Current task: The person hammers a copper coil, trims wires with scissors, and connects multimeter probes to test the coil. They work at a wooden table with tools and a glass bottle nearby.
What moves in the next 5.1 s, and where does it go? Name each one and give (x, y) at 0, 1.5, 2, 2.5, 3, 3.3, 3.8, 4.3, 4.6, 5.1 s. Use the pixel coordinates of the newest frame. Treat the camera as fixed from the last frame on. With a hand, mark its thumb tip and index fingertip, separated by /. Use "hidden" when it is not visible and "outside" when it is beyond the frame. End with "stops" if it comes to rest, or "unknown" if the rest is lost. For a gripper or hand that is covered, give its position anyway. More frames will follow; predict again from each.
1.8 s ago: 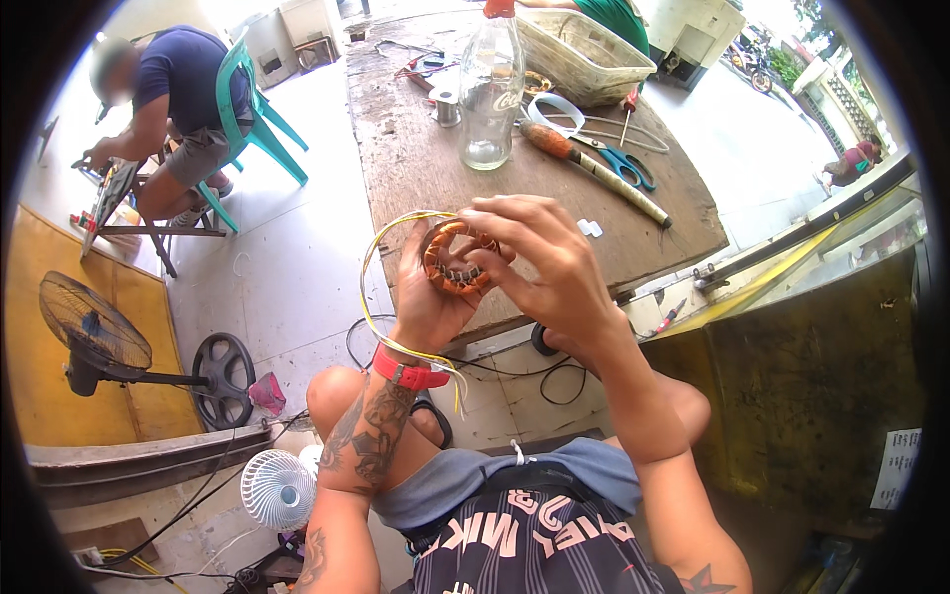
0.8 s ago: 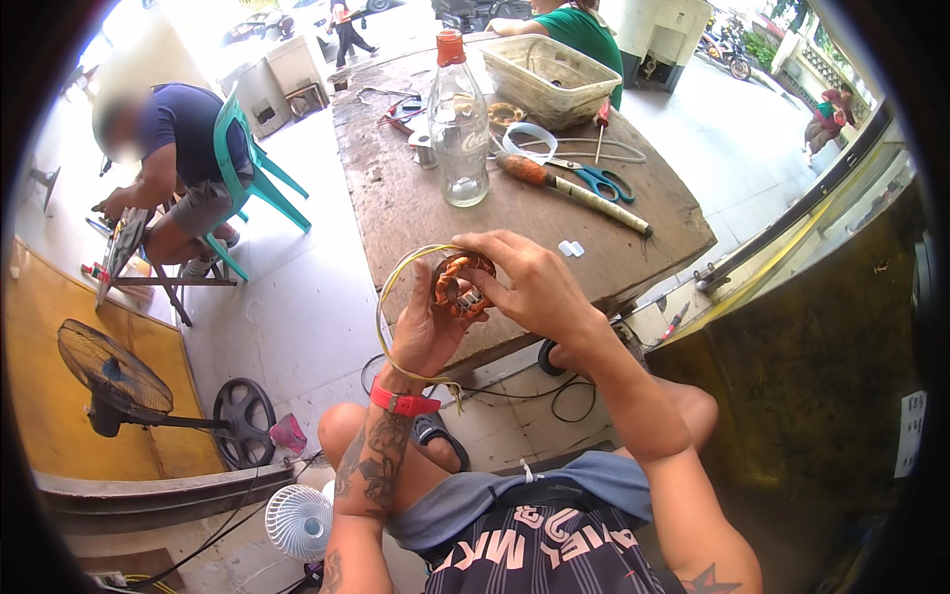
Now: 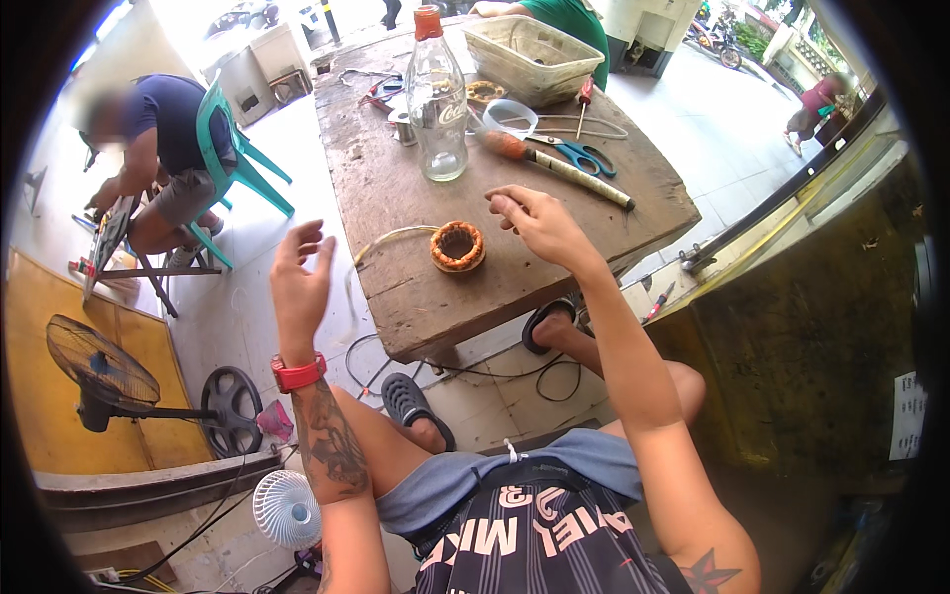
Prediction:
copper wire motor coil: (457, 247) (437, 228) (433, 233) (436, 240) stops
blue-handled scissors: (579, 154) (578, 154) (669, 207) (500, 357) (486, 351) (484, 348) (475, 350) (497, 349) (494, 350) (467, 355)
left hand: (342, 243)/(327, 225) (330, 256)/(343, 240) (292, 284)/(317, 268) (355, 317)/(370, 306) (426, 344)/(424, 328) (429, 343)/(430, 330) (415, 342)/(418, 333) (411, 348)/(415, 331) (392, 344)/(401, 326) (418, 349)/(415, 336)
right hand: (488, 213)/(488, 198) (597, 162)/(592, 144) (637, 220)/(647, 196) (485, 382)/(508, 341) (478, 395)/(500, 332) (477, 387)/(498, 327) (464, 381)/(486, 330) (470, 387)/(495, 336) (471, 389)/(501, 340) (458, 394)/(483, 341)

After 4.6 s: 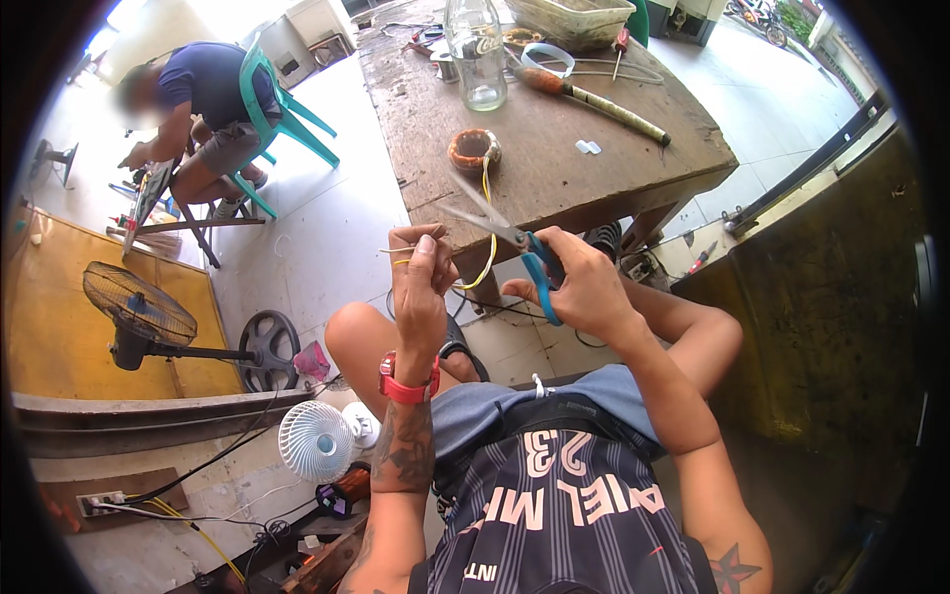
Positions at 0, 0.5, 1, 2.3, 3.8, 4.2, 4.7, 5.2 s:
blue-handled scissors: (527, 245) (500, 247) (496, 254) (502, 258) (505, 259) (553, 226) (519, 251) (513, 247)
left hand: (428, 242)/(438, 226) (453, 247)/(451, 236) (458, 252)/(445, 256) (464, 252)/(449, 253) (474, 248)/(459, 251) (437, 238)/(432, 232) (472, 245)/(467, 238) (464, 246)/(467, 234)
right hand: (504, 293)/(537, 250) (491, 297)/(519, 249) (478, 299)/(513, 266) (486, 304)/(518, 266) (484, 299)/(523, 272) (521, 258)/(553, 245) (508, 307)/(540, 252) (506, 285)/(536, 241)

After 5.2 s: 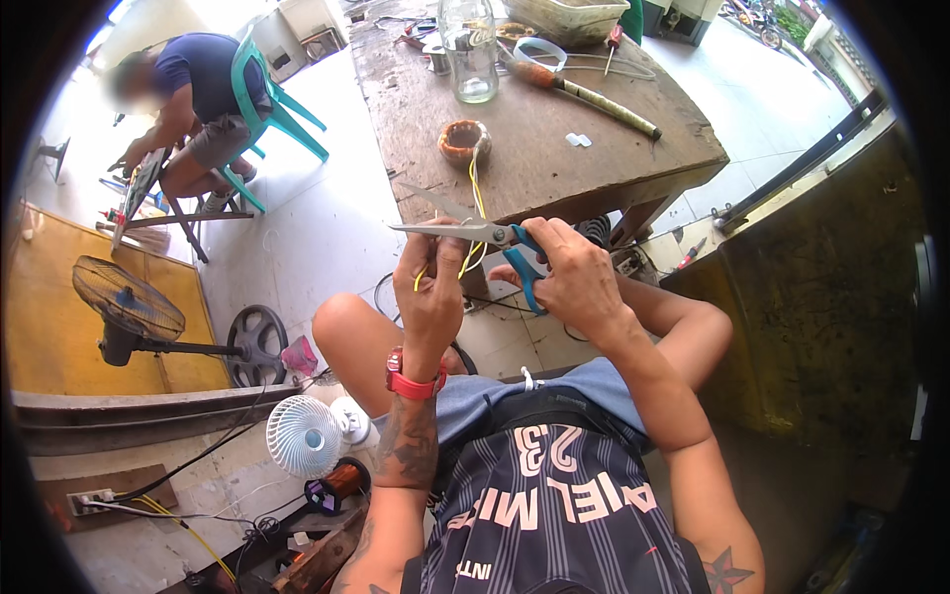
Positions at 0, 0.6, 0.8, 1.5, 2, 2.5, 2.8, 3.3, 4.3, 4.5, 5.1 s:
blue-handled scissors: (502, 238) (507, 243) (543, 226) (500, 239) (491, 245) (527, 245) (509, 255) (495, 249) (521, 251) (522, 250) (484, 263)
left hand: (453, 236)/(456, 225) (462, 231)/(432, 214) (439, 238)/(410, 206) (442, 233)/(444, 224) (457, 240)/(444, 239) (428, 230)/(439, 212) (447, 234)/(460, 213) (446, 242)/(448, 232) (433, 268)/(437, 243) (423, 264)/(432, 244) (447, 248)/(459, 241)
right hand: (495, 276)/(525, 233) (478, 273)/(512, 250) (508, 266)/(541, 244) (492, 288)/(523, 236) (474, 291)/(508, 255) (502, 286)/(534, 246) (505, 290)/(532, 248) (487, 294)/(516, 254) (495, 299)/(531, 262) (499, 303)/(531, 263) (499, 292)/(516, 244)

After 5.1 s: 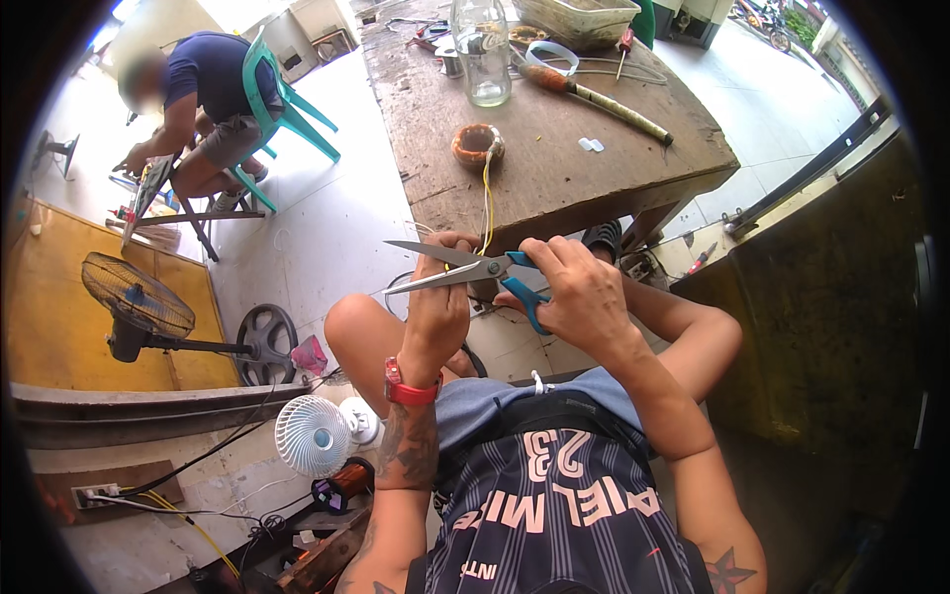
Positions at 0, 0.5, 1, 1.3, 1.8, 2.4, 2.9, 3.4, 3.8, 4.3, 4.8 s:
blue-handled scissors: (497, 267) (504, 261) (507, 256) (508, 258) (519, 256) (629, 152) (665, 104) stops
clear glass bottle with orange cap: (482, 45) (482, 45) (482, 45) (482, 45) (482, 45) (482, 45) (482, 45) (497, 22) (611, 29) (600, 20) (600, 20)
black analog multimeter: hidden hidden hidden hidden hidden hidden (435, 33) (435, 33) (463, 44) outside hidden
red multimeter test probe: hidden hidden hidden hidden hidden hidden hidden hidden (514, 63) (514, 63) (570, 41)
left hand: (460, 251)/(472, 244) (449, 257)/(452, 242) (455, 255)/(464, 245) (463, 251)/(467, 245) (476, 256)/(462, 262) (400, 230)/(403, 223) (326, 156)/(307, 154) (449, 40)/(424, 63) (465, 34)/(445, 46) outside unknown
right hand: (511, 296)/(529, 248) (499, 305)/(524, 260) (500, 299)/(529, 248) (498, 303)/(524, 260) (493, 294)/(526, 272) (645, 184)/(647, 152) (685, 118)/(680, 100) (475, 51)/(514, 2) (585, 48)/(623, 16) (602, 29)/(645, 19) unknown

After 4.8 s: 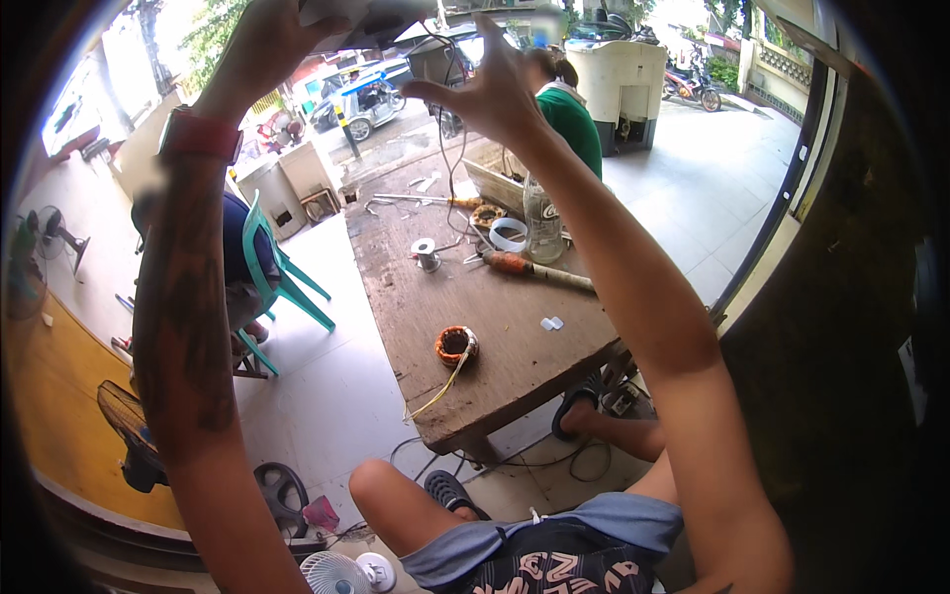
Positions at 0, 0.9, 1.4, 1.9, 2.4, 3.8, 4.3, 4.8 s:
black analog multimeter: (364, 18) (338, 124) (333, 158) (503, 280) stops
red multimeter test probe: (520, 229) (649, 168) (742, 404) (728, 414) (654, 424) (594, 397) (594, 393) (586, 405)
black multimeter test probe: hidden hidden (733, 400) (726, 406) hidden (476, 464) (473, 453) (483, 462)
left hand: outside (114, 151)/(108, 144) (326, 161)/(320, 144) (512, 255)/(506, 241) (575, 422)/(566, 357) (472, 463)/(477, 451) (471, 456)/(473, 448) (481, 463)/(482, 452)
right hand: (406, 90)/(470, 25) (585, 65)/(575, 86) (723, 381)/(721, 385) (710, 414)/(714, 412) (586, 436)/(584, 422) (592, 395)/(586, 390) (584, 389)/(588, 388) (577, 404)/(573, 391)

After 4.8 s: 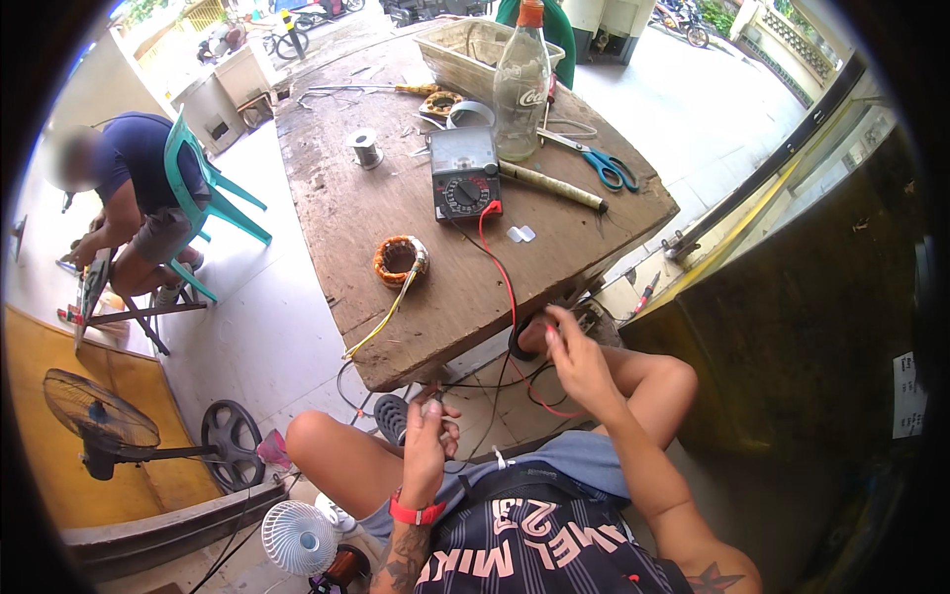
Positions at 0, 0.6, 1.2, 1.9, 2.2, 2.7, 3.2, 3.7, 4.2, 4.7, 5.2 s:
red multimeter test probe: (554, 330) (493, 404) (482, 403) (478, 396) (475, 393) (453, 363) (440, 309) (443, 310) (446, 316) (449, 316) (451, 323)
black multimeter test probe: (438, 398) (459, 415) (463, 412) (453, 418) (455, 413) (428, 378) hidden hidden hidden hidden hidden
left hand: (436, 401)/(436, 385) (457, 413)/(466, 399) (457, 406)/(463, 393) (446, 394)/(460, 379) (447, 393)/(462, 385) (414, 346)/(421, 351) (396, 287)/(408, 286) (415, 298)/(424, 299) (421, 303)/(430, 308) (429, 306)/(436, 309) (407, 298)/(419, 300)
right hand: (548, 333)/(543, 316) (489, 414)/(477, 399) (487, 416)/(469, 394) (477, 400)/(472, 379) (473, 398)/(472, 375) (453, 375)/(451, 341) (444, 319)/(443, 306) (451, 323)/(447, 306) (454, 325)/(449, 307) (453, 325)/(453, 307) (469, 304)/(459, 302)

